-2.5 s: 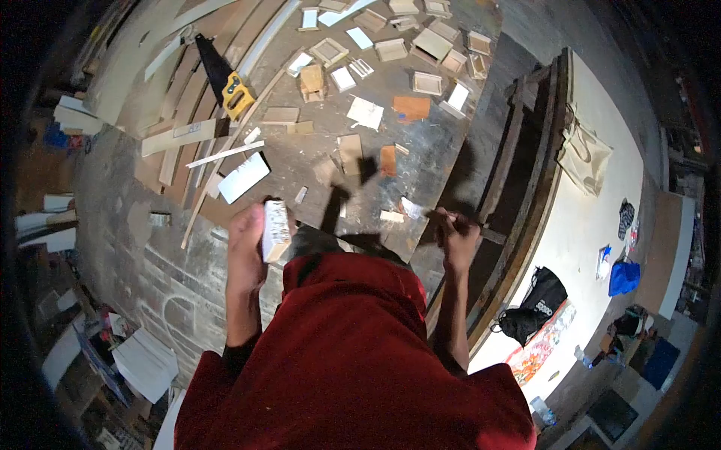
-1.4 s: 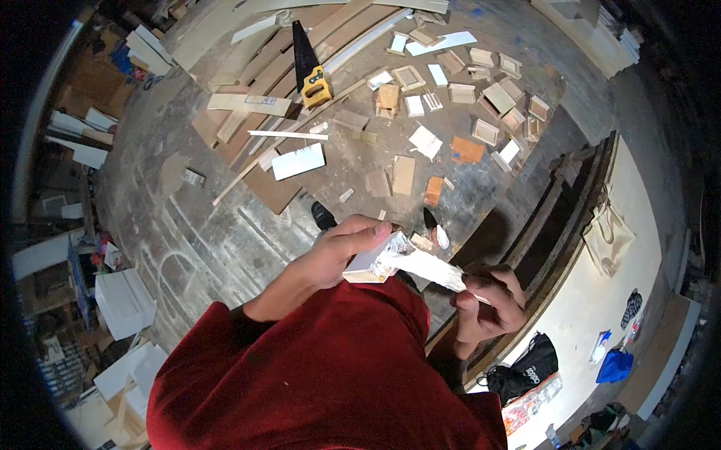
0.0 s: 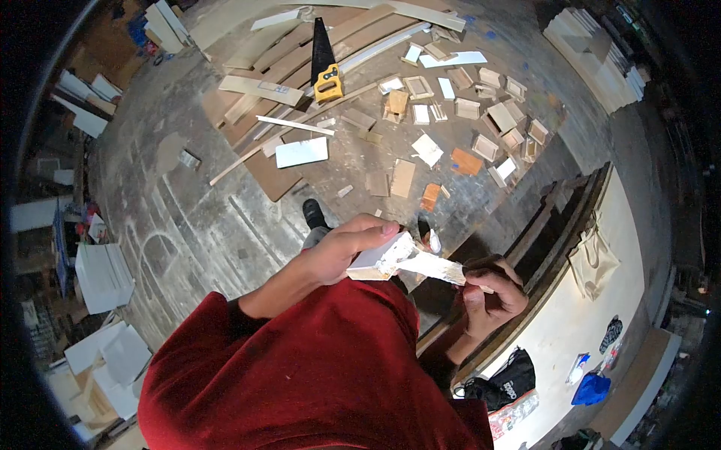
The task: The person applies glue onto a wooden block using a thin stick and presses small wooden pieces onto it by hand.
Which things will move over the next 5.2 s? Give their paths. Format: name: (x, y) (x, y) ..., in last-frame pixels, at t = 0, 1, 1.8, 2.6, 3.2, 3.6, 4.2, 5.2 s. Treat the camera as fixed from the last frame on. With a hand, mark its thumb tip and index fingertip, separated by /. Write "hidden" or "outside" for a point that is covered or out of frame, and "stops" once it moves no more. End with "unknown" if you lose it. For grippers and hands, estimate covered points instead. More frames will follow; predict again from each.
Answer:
white-faced wooden block: (379, 258) (412, 230) (403, 222) (398, 188) (404, 186) (400, 186) (370, 165) (319, 153)
flat glue spreader stick: (434, 268) (466, 225) (446, 244) (449, 221) (437, 207) (428, 203) (416, 165) (439, 236)
left hand: (387, 226)/(406, 246) (421, 196)/(434, 235) (395, 183)/(413, 204) (382, 166)/(388, 175) (397, 173)/(395, 175) (385, 169)/(388, 170) (345, 144)/(362, 158) (300, 133)/(318, 139)
right hand: (462, 293)/(468, 273) (484, 239)/(488, 231) (460, 275)/(472, 256) (454, 253)/(464, 234) (443, 243)/(457, 222) (429, 242)/(447, 223) (435, 208)/(444, 185) (459, 258)/(461, 254)

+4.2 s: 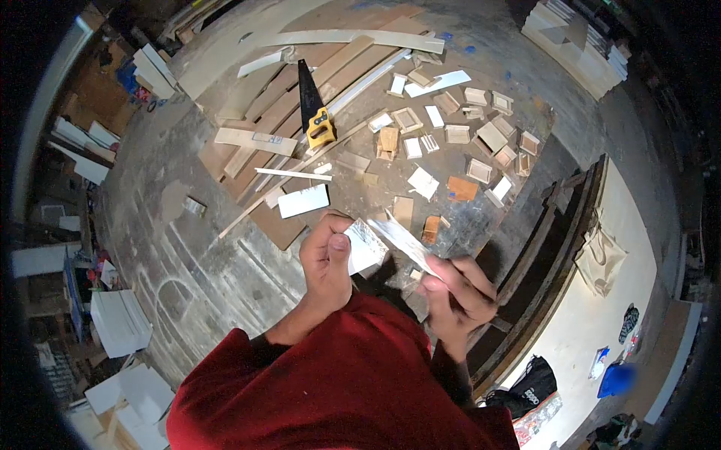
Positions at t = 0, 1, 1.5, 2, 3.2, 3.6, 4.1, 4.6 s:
white-faced wooden block: (363, 246) (318, 221) (294, 241) (295, 237) (255, 180) (258, 177) (263, 184) (263, 177)
flat glue spreader stick: (403, 242) (443, 274) (438, 273) hidden (450, 280) stops
brown flat wooden piece: (379, 222) (379, 222) (379, 222) (379, 222) (381, 221) (390, 233) (392, 233) (379, 219)
left hand: (338, 235)/(356, 236) (298, 205)/(316, 207) (277, 226)/(292, 225) (281, 219)/(298, 227) (249, 169)/(260, 172) (253, 163)/(264, 168) (258, 171)/(267, 176) (259, 169)/(271, 172)
right hand: (424, 277)/(428, 258) (462, 288)/(464, 284) (447, 274)/(450, 277) (423, 239)/(444, 231) (371, 227)/(386, 219) (391, 234)/(387, 230) (382, 237)/(396, 232) (367, 223)/(386, 214)

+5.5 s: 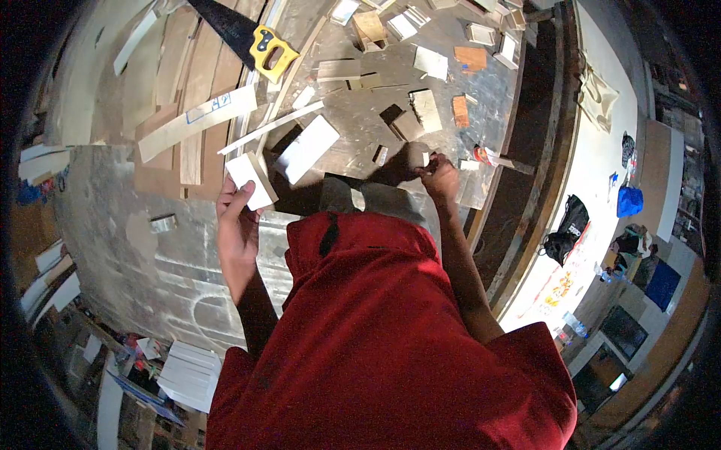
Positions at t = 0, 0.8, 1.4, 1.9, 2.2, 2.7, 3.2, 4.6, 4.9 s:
white-faced wooden block: (251, 181) (311, 199) (300, 216) (320, 233) (332, 239) (374, 256) (393, 262) (447, 273) (451, 281)
small plywood piece: (381, 154) (382, 148) (385, 156) (389, 164) (391, 169) (412, 231) (421, 243) (481, 247) (484, 248)
left hand: (247, 184)/(244, 165) (298, 199)/(314, 176) (279, 201)/(321, 188) (306, 237)/(343, 211) (331, 242)/(343, 210) (393, 273)/(389, 235) (412, 274)/(409, 235) (458, 302)/(444, 255) (462, 303)/(448, 264)
right hand: (420, 169)/(432, 160) (396, 159)/(380, 150) (395, 170)/(389, 155) (395, 171)/(385, 154) (396, 186)/(387, 162) (446, 249)/(427, 223) (448, 268)/(442, 234) (478, 297)/(479, 233) (485, 304)/(482, 236)

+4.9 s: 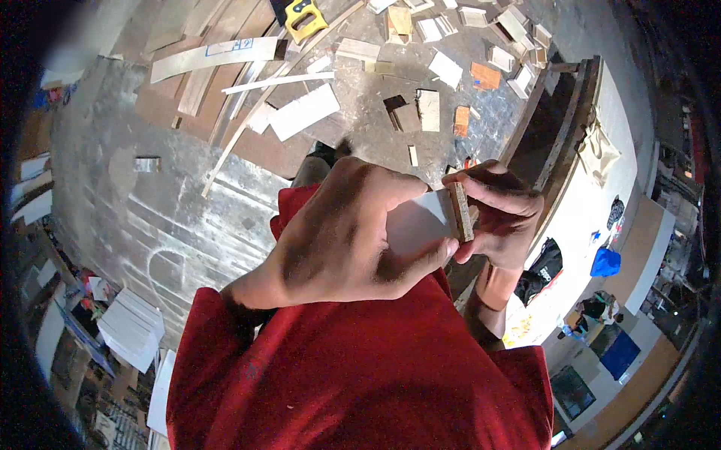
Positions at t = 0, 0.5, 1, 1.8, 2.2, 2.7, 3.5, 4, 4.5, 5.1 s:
white-faced wooden block: (420, 223) (404, 217) (404, 228) (427, 237) (428, 238) (435, 199) (456, 179) (487, 194) (498, 218) (479, 165)
small plywood piece: (461, 211) (451, 208) (451, 222) (474, 224) (474, 227) (475, 182) (479, 134) (485, 137) (491, 151) (473, 95)
left hand: (428, 256)/(421, 200) (427, 254)/(401, 197) (429, 257)/(397, 215) (450, 261)/(404, 238) (446, 261)/(403, 246) (444, 225)/(426, 205) (464, 191)/(441, 140) (488, 245)/(454, 116) (493, 306)/(478, 137) (487, 254)/(466, 96)
right hand: (453, 267)/(463, 182) (448, 250)/(460, 180) (451, 261)/(462, 204) (466, 266)/(470, 202) (472, 270)/(479, 210) (488, 212)/(477, 166) (426, 267)/(504, 114) (488, 264)/(485, 130) (516, 286)/(480, 135) (493, 259)/(479, 97)

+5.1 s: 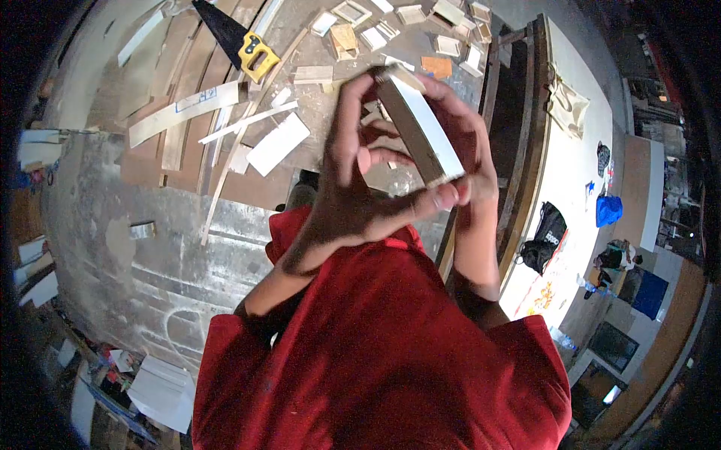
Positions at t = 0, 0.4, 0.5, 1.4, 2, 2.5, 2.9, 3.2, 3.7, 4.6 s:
white-faced wooden block: (420, 129) (315, 112) (303, 130) (353, 172) (359, 183) (365, 188) (374, 184) (382, 177) (386, 153) (366, 139)
small plywood piece: (395, 74) (288, 53) (276, 70) (310, 135) (307, 155) (311, 165) (320, 163) (332, 154) (335, 124) (335, 94)
left hand: (450, 200)/(393, 78) (355, 159)/(269, 61) (341, 177)/(262, 75) (259, 222)/(300, 99) (302, 207)/(306, 121) (307, 228)/(305, 123) (318, 227)/(319, 133) (328, 208)/(326, 126) (337, 181)/(303, 80) (400, 188)/(310, 89)
right hand: (458, 203)/(411, 77) (435, 113)/(432, 97) (428, 131)/(419, 128) (339, 218)/(356, 125) (349, 231)/(358, 134) (347, 238)/(357, 141) (360, 234)/(364, 141) (366, 225)/(377, 142) (364, 203)/(381, 108) (374, 170)/(372, 125)

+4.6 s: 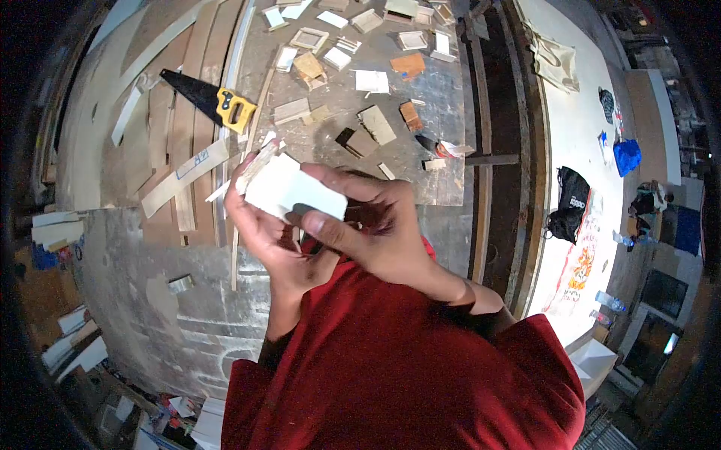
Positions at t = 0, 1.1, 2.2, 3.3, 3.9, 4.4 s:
white-faced wooden block: (297, 193) (201, 240) (193, 220) (424, 137) (391, 137) (403, 125)
brown flat wooden piece: (362, 143) (354, 140) (333, 137) hidden (351, 110) (351, 110)
small plywood piece: (258, 164) (181, 219) (179, 189) (391, 97) (363, 99) (377, 86)
thin wooden sliver: hidden hidden hidden (437, 100) (432, 127) (405, 99)
left hand: (340, 227)/(244, 162) (215, 248)/(180, 228) (196, 245)/(183, 205) (467, 173)/(383, 84) (437, 165)/(341, 101) (444, 171)/(363, 82)
right hand: (307, 221)/(304, 176) (349, 150)/(358, 130) (330, 116)/(329, 106) (459, 114)/(447, 110) (447, 135)/(444, 122) (437, 105)/(434, 85)

